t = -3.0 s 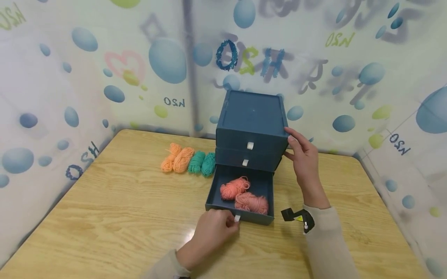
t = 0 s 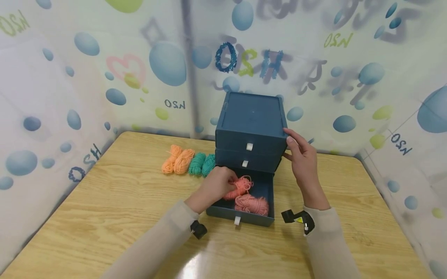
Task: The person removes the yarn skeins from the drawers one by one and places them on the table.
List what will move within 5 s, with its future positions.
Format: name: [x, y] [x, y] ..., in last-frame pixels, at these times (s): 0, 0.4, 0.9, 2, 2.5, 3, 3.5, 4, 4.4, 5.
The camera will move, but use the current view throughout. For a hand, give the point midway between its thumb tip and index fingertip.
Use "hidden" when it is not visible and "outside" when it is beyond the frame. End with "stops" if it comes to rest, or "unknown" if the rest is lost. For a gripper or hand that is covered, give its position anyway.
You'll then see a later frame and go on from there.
bright coral yarn skein: [237, 188] [233, 184] [221, 179] [168, 163] [159, 156] stops
left hand: [232, 184] [227, 182] [213, 177] [162, 161] [152, 152] [154, 155] [157, 152] [181, 157] [203, 169] [240, 190]

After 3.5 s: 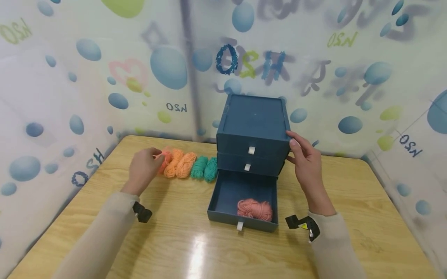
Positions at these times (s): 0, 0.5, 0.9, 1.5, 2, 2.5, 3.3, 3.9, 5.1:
dusty pink yarn skein: [255, 209] [255, 209] [255, 209] [255, 209] [255, 209] [257, 210] [253, 204] [240, 195] [172, 161]
left hand: [158, 155] [183, 161] [204, 172] [242, 195] [254, 202] [254, 208] [249, 199] [234, 190] [161, 158]

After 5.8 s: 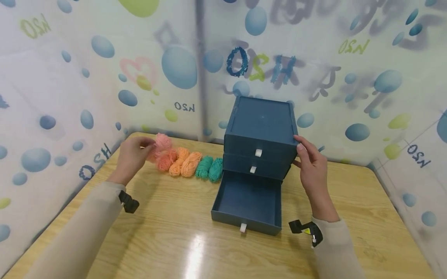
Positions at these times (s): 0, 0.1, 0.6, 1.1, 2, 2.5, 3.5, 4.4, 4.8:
dark blue drawer with white pull tab: [248, 205] [248, 205] [248, 205] [248, 205] [248, 205] [248, 205] [248, 205] [249, 202] [250, 195]
dusty pink yarn skein: [159, 147] [157, 148] [157, 152] [158, 157] stops
left hand: [151, 144] [149, 144] [150, 149] [154, 154] [159, 158] [192, 192] [237, 236] [236, 231] [238, 222]

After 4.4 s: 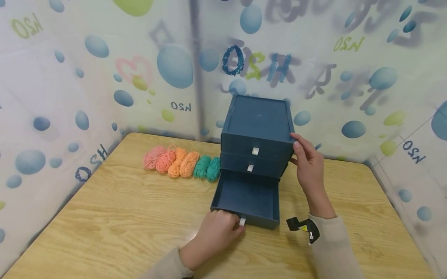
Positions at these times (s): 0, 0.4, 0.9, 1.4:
dark blue drawer with white pull tab: [247, 201] [248, 194] [248, 188] [249, 183]
left hand: [234, 230] [236, 221] [237, 209] [239, 198]

